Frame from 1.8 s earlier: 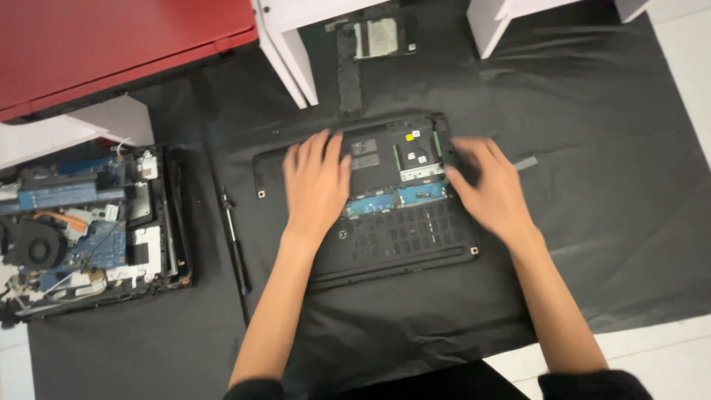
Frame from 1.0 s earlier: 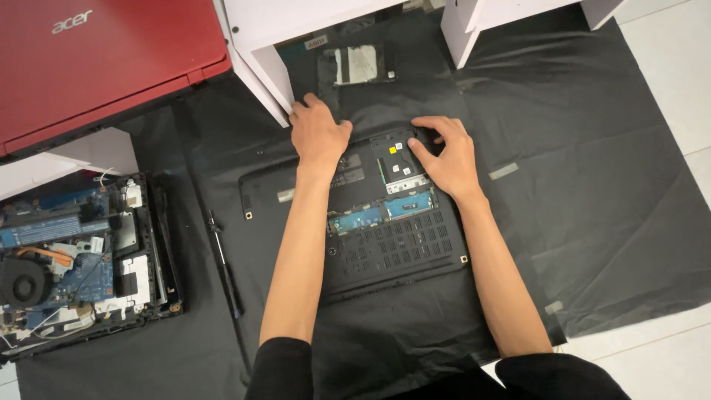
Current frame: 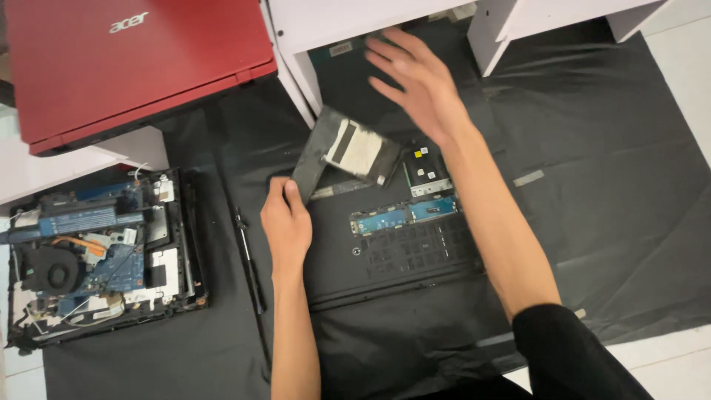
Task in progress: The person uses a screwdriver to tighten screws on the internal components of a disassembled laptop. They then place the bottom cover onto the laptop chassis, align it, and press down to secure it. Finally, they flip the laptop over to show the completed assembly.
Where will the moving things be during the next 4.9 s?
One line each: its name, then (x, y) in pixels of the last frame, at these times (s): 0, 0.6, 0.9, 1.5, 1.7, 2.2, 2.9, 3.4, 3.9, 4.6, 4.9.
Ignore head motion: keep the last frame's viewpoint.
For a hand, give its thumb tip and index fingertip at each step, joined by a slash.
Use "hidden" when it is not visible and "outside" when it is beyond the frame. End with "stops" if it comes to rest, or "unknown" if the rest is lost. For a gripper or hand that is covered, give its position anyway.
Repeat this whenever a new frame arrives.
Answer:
black L-shaped access cover: (342, 149) (335, 177) (336, 178) (337, 178) (338, 178) (340, 176) (362, 181) (371, 197) stops
left hand: (291, 183)/(294, 184) (282, 193)/(284, 199) (283, 193)/(285, 200) (284, 193)/(286, 201) (284, 193)/(285, 200) (285, 192)/(285, 197) (304, 195)/(307, 202) (308, 170)/(296, 157) (308, 118)/(292, 92) stops
right hand: (402, 68)/(389, 33) (363, 15)/(343, 7) (361, 20)/(344, 6) (359, 18)/(342, 9) (359, 19)/(343, 8) (372, 47)/(357, 39) (409, 195)/(408, 169) (513, 42)/(522, 40) (483, 22)/outside (495, 10)/(505, 12) (497, 9)/(506, 12)

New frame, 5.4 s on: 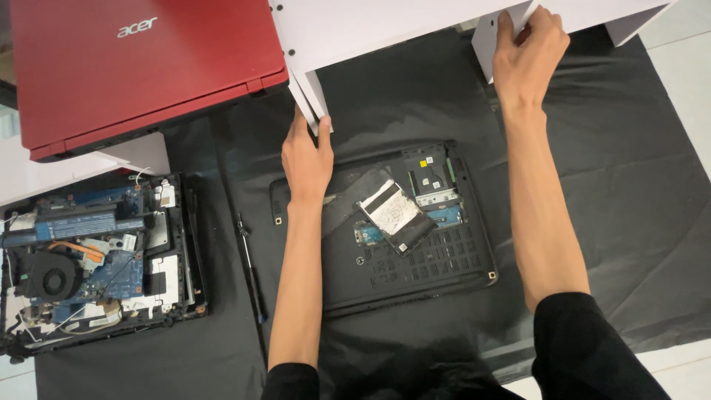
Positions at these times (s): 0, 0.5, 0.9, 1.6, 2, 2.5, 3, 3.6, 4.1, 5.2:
black L-shaped access cover: (377, 206) (377, 206) (377, 206) (377, 206) (377, 206) (377, 206) (384, 202) (404, 205) (445, 217) (439, 199)
white shelf stand: (398, 22) (397, 22) (400, 41) stops
left hand: (324, 118)/(302, 97) (322, 118)/(302, 99) (312, 140)/(301, 109) (352, 198)/(345, 172) (349, 196)/(344, 170) (348, 204)/(344, 181) (354, 224)/(345, 192) (381, 225)/(364, 212) (424, 254)/(424, 225) (419, 241)/(429, 207)
right hand: (507, 17)/(517, 28) (506, 16)/(517, 27) (513, 46)/(532, 25) (459, 179)/(466, 153) (454, 144)/(456, 121) (459, 177)/(466, 150) (415, 242)/(420, 191) (443, 216)/(442, 194) (473, 186)/(475, 174) (464, 189)/(466, 168)

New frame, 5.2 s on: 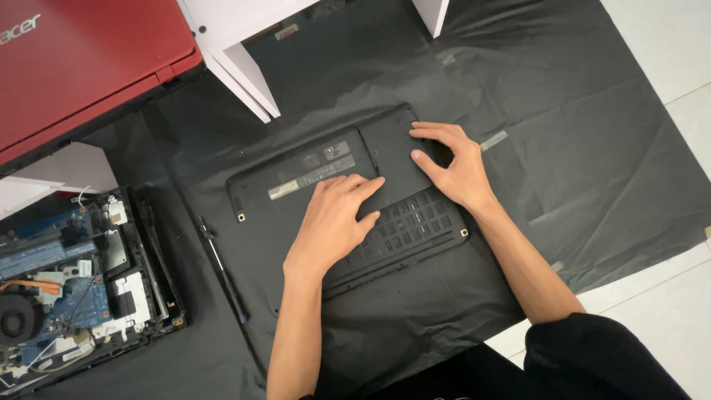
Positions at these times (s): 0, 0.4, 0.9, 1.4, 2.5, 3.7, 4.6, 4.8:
left hand: (376, 216)/(380, 179) (371, 214)/(374, 180) (362, 212)/(372, 183) (375, 214)/(374, 189) (368, 126)/(363, 110) (375, 108)/(385, 89) (397, 105)/(390, 106) (396, 114)/(391, 111)
right hand: (415, 154)/(414, 131) (413, 158)/(410, 135) (395, 171)/(399, 131) (370, 166)/(367, 126) (372, 170)/(371, 126) (374, 175)/(377, 132) (389, 192)/(399, 144) (394, 194)/(396, 144)

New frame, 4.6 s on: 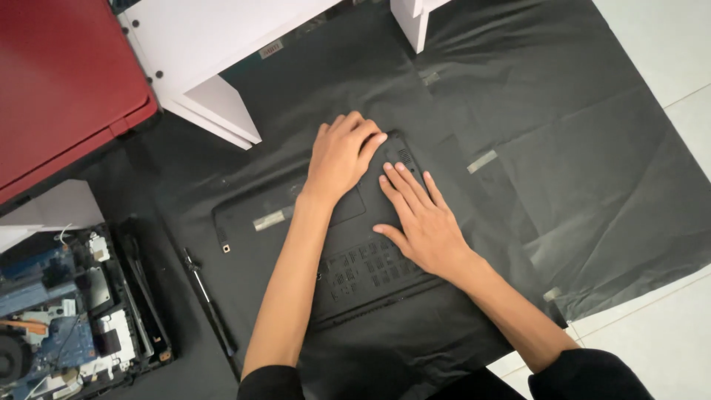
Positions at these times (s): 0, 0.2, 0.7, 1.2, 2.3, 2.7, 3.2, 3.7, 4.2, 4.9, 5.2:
left hand: (383, 138)/(376, 138) (382, 146)/(377, 143) (375, 179)/(371, 140) (385, 224)/(367, 171) (325, 252)/(327, 224) (336, 263)/(330, 232) (363, 249)/(362, 208) (355, 208)/(355, 174) (366, 178)/(352, 138) (402, 194)/(378, 139) (404, 195)/(379, 137)
right hand: (377, 227)/(385, 178) (382, 229)/(382, 178) (383, 232)/(381, 179) (394, 228)/(381, 189) (397, 225)/(384, 191) (381, 222)/(369, 191) (376, 223)/(364, 191) (377, 223)/(371, 194) (400, 208)/(395, 173) (410, 209)/(408, 163) (411, 210)/(409, 163)

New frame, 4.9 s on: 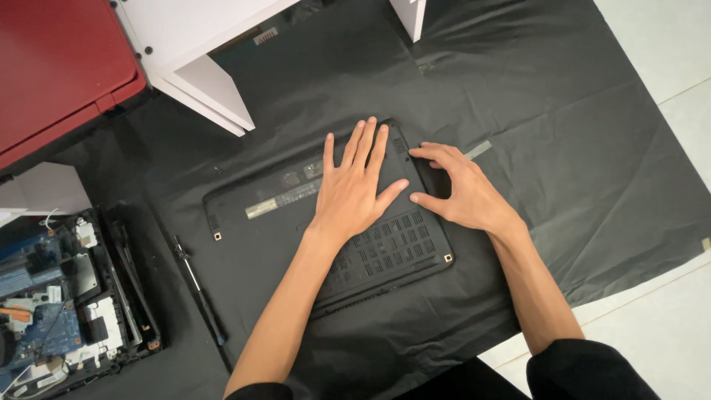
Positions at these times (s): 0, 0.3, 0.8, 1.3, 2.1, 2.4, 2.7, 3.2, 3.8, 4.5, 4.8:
left hand: (405, 184)/(381, 126) (407, 185)/(382, 125) (352, 182)/(360, 146) (339, 225)/(329, 179) (333, 237)/(306, 168) (332, 235)/(305, 155) (335, 233)/(299, 149) (323, 229)/(311, 147) (344, 227)/(319, 161) (409, 186)/(400, 136) (403, 172)/(387, 127)
right hand: (413, 200)/(412, 152) (414, 200)/(413, 152) (409, 201)/(413, 152) (408, 200)/(407, 159) (407, 201)/(405, 163) (409, 199)/(405, 161) (408, 198)/(404, 161) (407, 199)/(404, 162) (409, 198)/(405, 161) (425, 183)/(416, 146) (419, 185)/(410, 156)

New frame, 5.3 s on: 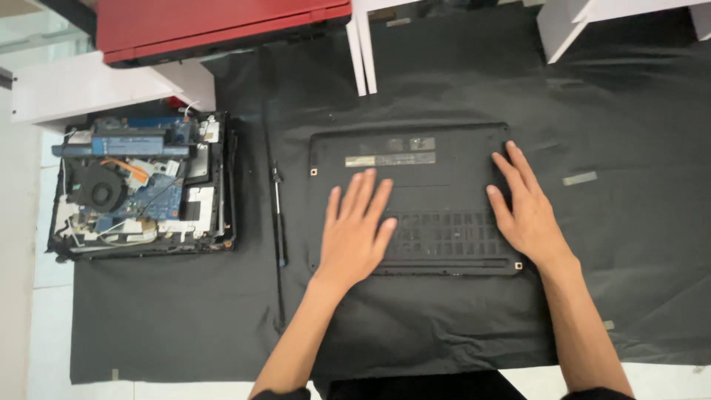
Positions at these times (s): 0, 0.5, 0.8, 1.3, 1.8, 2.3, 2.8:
black L-shaped access cover: (471, 178) (471, 178) (471, 178) (479, 181) (472, 169) (512, 152) (442, 163)
black laptop: (413, 200) (413, 200) (413, 200) (414, 211) (408, 215) (451, 216) (452, 252)
left hand: (396, 224)/(391, 182) (331, 237)/(304, 212) (325, 235)/(304, 211) (317, 229)/(308, 217) (309, 241)/(308, 234) (284, 279)/(305, 250) (367, 303)/(367, 263)
right hand: (490, 189)/(497, 154) (490, 231)/(525, 193) (489, 230)/(537, 198) (505, 221)/(534, 205) (520, 228)/(527, 201) (582, 212)/(565, 197) (531, 244)/(528, 213)

